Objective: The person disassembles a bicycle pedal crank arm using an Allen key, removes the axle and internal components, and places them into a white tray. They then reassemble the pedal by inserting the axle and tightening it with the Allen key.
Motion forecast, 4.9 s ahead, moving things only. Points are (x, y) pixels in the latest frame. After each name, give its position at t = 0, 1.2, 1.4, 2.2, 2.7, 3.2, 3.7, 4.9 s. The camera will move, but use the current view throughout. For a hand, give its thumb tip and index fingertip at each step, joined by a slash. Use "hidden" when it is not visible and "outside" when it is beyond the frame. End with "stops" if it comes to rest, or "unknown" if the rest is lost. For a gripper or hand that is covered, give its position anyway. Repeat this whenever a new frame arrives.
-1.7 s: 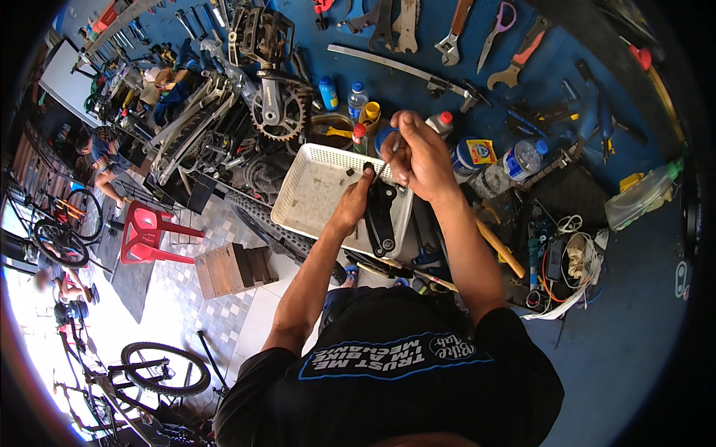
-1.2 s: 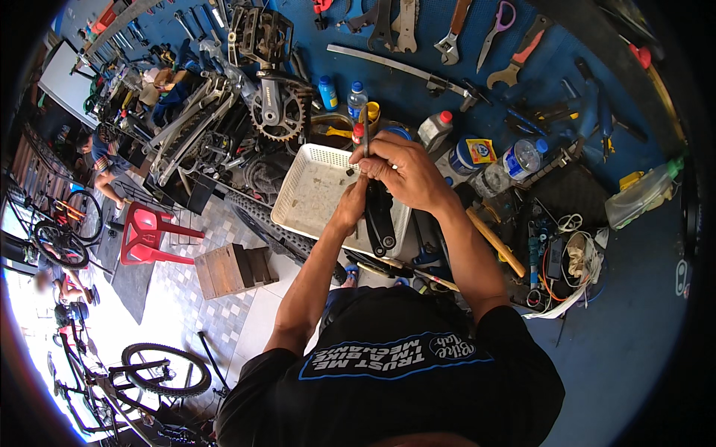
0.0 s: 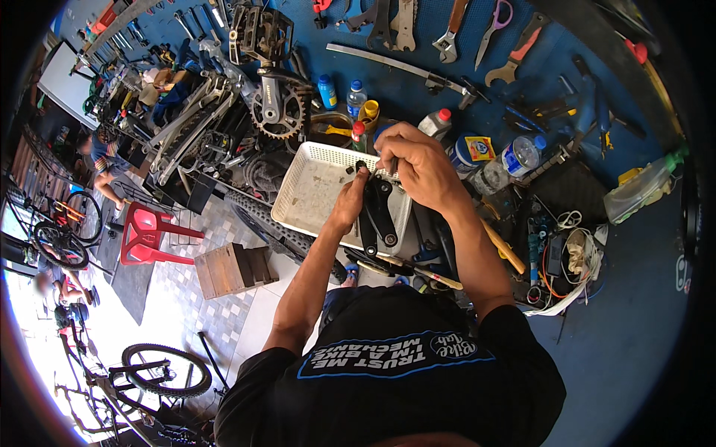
long steel Allen key: (392, 167) (376, 147) (378, 154) (379, 147) (370, 163) (379, 157) (370, 157) hidden
large black rocker link arm: (380, 207) (377, 206) (377, 211) (376, 207) (374, 207) (374, 208) (374, 205) (377, 189)
right hand: (389, 157)/(380, 153) (383, 156)/(375, 154) (404, 134)/(383, 134) (405, 125)/(388, 123) (382, 142)/(375, 142) (394, 120)/(377, 118) (388, 138)/(378, 132) (377, 206)/(385, 188)

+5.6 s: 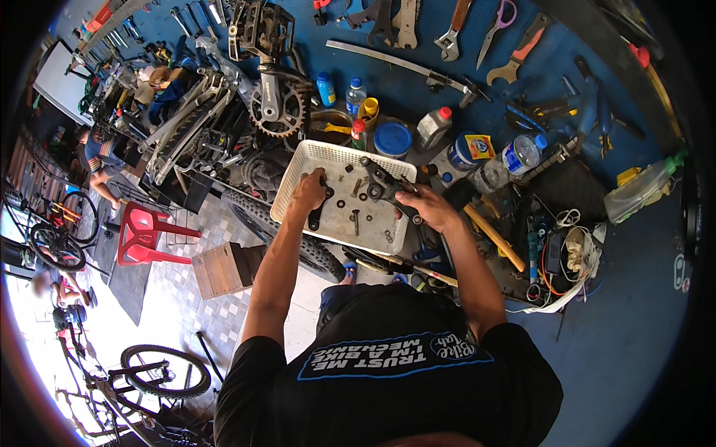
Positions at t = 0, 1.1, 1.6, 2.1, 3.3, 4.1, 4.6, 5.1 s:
long steel Allen key: hidden hidden hidden (419, 180) (481, 190) (470, 183) (468, 184) (458, 181)
large black rocker link arm: (387, 184) (395, 190) (392, 185) (397, 178) (461, 175) (448, 167) (448, 166) (436, 166)
slim black link plate: (319, 205) (332, 179) stops
left hand: (324, 189)/(322, 175) (302, 173)/(304, 167) (356, 179)/(362, 172) (361, 185)/(370, 176) (391, 207)/(391, 205) (349, 163)/(368, 166) (348, 177)/(368, 178) (343, 183)/(360, 177)
right hand: (397, 196)/(392, 198) (399, 202)/(413, 207) (405, 179)/(397, 195) (411, 182)/(394, 189) (470, 187)/(458, 186) (458, 181)/(445, 182) (444, 189)/(436, 173) (429, 196)/(424, 184)

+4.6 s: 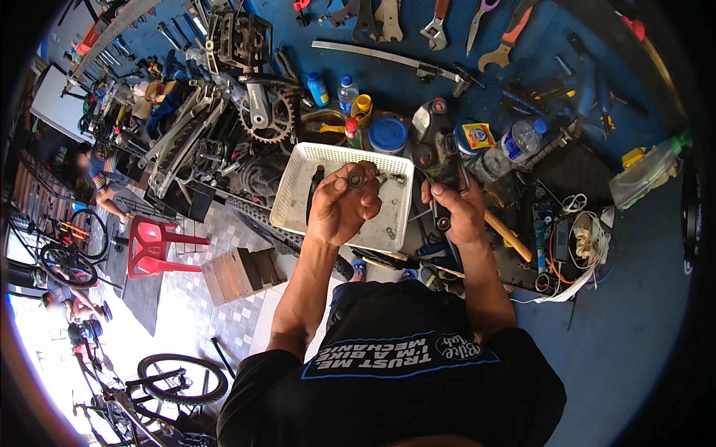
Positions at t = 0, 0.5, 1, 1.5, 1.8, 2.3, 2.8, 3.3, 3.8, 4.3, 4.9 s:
long steel Allen key: (462, 177) (452, 175) (419, 255) (429, 263) (434, 252) (418, 267) (416, 261) (446, 229) (472, 200) (470, 204) (468, 224)
large black rocker link arm: (440, 160) (427, 161) (449, 165) (456, 162) (460, 167) (464, 185) (448, 198) (426, 185) (407, 185) (404, 191) (413, 185)
small round metal bearing: (355, 178) (348, 179) (371, 189) (367, 196) (367, 196) (366, 200) (369, 199) (380, 201) hidden hidden (386, 201)
left hand: (336, 179)/(357, 179) (332, 186)/(350, 179) (362, 195)/(367, 191) (362, 203)/(363, 195) (361, 204)/(363, 197) (364, 211)/(358, 198) (364, 209)/(359, 198) (369, 213)/(368, 200) (362, 207)/(385, 194) (363, 211)/(381, 202) (391, 221)/(392, 192)
right hand: (437, 185)/(428, 168) (422, 192)/(417, 180) (460, 167)/(443, 186) (450, 176)/(450, 164) (453, 181)/(451, 160) (485, 182)/(426, 245) (464, 190)/(399, 244) (440, 192)/(407, 191) (406, 216)/(416, 194) (403, 222)/(414, 198) (406, 214)/(426, 197)

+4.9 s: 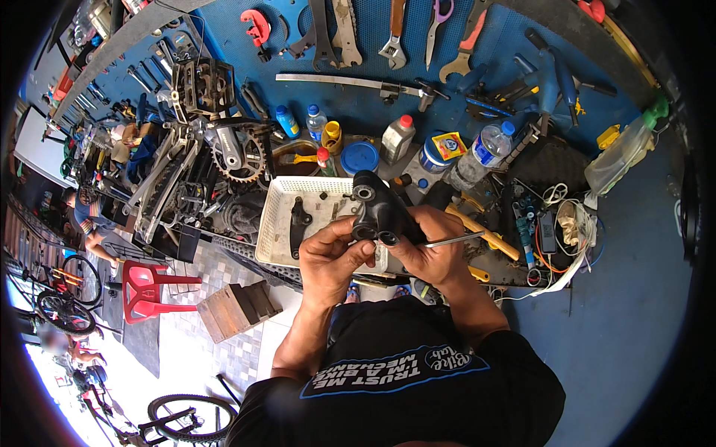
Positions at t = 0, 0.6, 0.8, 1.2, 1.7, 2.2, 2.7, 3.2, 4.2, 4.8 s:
long steel Allen key: (443, 241) (441, 242) (440, 243) (433, 235) (437, 218) (441, 211) (442, 216) (431, 216) (443, 222) hidden
large black rocker link arm: (384, 211) (381, 214) (380, 217) (374, 208) (382, 198) (387, 193) (399, 206) (397, 199) (392, 191) (396, 212)
left hand: (368, 248)/(365, 220) (369, 244)/(365, 224) (369, 244)/(364, 224) (360, 226)/(356, 212) (359, 230)/(360, 211) (361, 234)/(358, 211) (379, 251)/(370, 226) (370, 239)/(368, 216) (361, 236)/(366, 202) (355, 231)/(368, 216)
right hand: (380, 241)/(398, 221) (378, 242)/(397, 223) (375, 245)/(399, 225) (370, 239)/(392, 222) (376, 223)/(391, 213) (383, 218)/(393, 210) (393, 234)/(396, 219) (394, 224)/(383, 210) (391, 214)/(386, 206) (409, 200)/(381, 227)

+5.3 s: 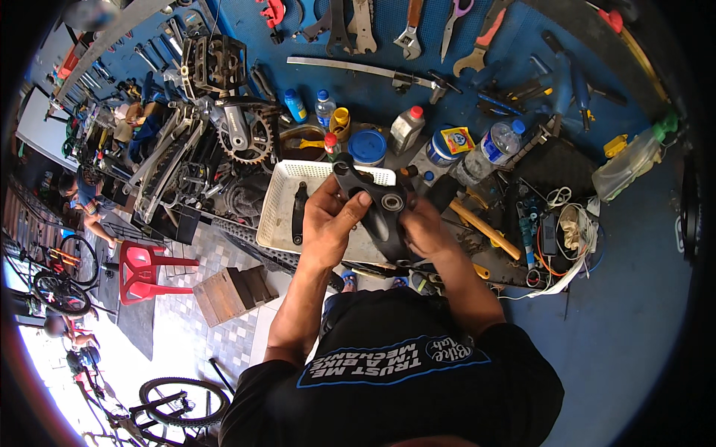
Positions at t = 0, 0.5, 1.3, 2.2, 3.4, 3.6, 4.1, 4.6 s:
long steel Allen key: hidden (451, 219) (455, 231) (434, 222) (432, 228) (437, 228) (438, 221) (439, 217)
large black rocker link arm: (376, 209) (358, 207) (358, 214) (373, 217) (374, 206) (379, 206) stops
small round metal bearing: (392, 202) (375, 198) (376, 210) (392, 213) (394, 211) (401, 213) (404, 206) (404, 202)
left hand: (365, 191)/(365, 176) (348, 178)/(350, 173) (350, 187)/(368, 178) (360, 185)/(379, 177) (385, 218)/(371, 172) (379, 226)/(372, 171) (381, 242)/(371, 168) (385, 241)/(372, 168)
right hand: (384, 201)/(366, 203) (386, 207)/(390, 185) (381, 219)/(383, 195) (409, 209)/(408, 179) (410, 212)/(426, 192) (415, 212)/(432, 191) (420, 205)/(435, 186) (423, 201)/(435, 179)

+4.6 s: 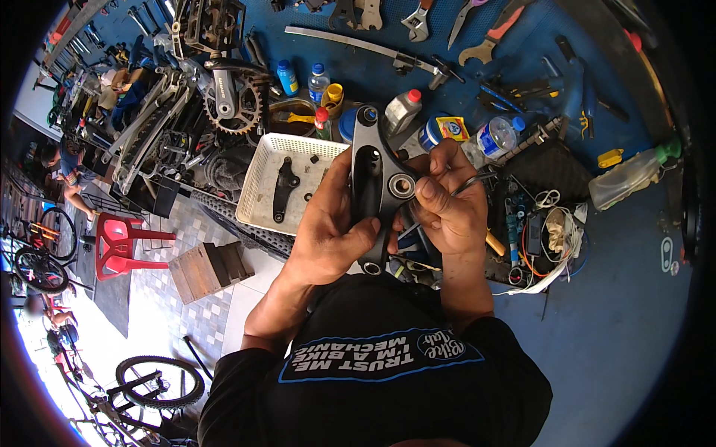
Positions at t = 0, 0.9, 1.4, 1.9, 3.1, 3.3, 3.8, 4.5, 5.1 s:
long steel Allen key: (439, 206) (438, 205) (433, 201) (426, 201) (438, 204) (436, 199) (424, 219) (404, 205) (396, 204)
large black rocker link arm: (377, 186) (377, 186) (370, 186) (355, 187) (352, 188) (355, 187) (350, 186) (351, 186) (345, 185)
small round metal bearing: (402, 186) (400, 184) (393, 184) (375, 189) (374, 197) (372, 199) (368, 195) (377, 184) (368, 185)
left hand: (379, 227)/(368, 146) (376, 223)/(365, 143) (376, 207)/(363, 148) (381, 198)/(357, 152) (371, 203)/(354, 155) (362, 208)/(354, 158) (357, 196)/(344, 152) (361, 192)/(346, 151) (358, 188)/(343, 153)
right hand: (424, 186)/(437, 165) (418, 184)/(433, 163) (409, 182)/(423, 165) (394, 186)/(407, 170) (378, 203)/(376, 185) (376, 204)/(382, 189) (374, 192)/(382, 179) (378, 187)/(387, 176) (374, 185)/(383, 176)

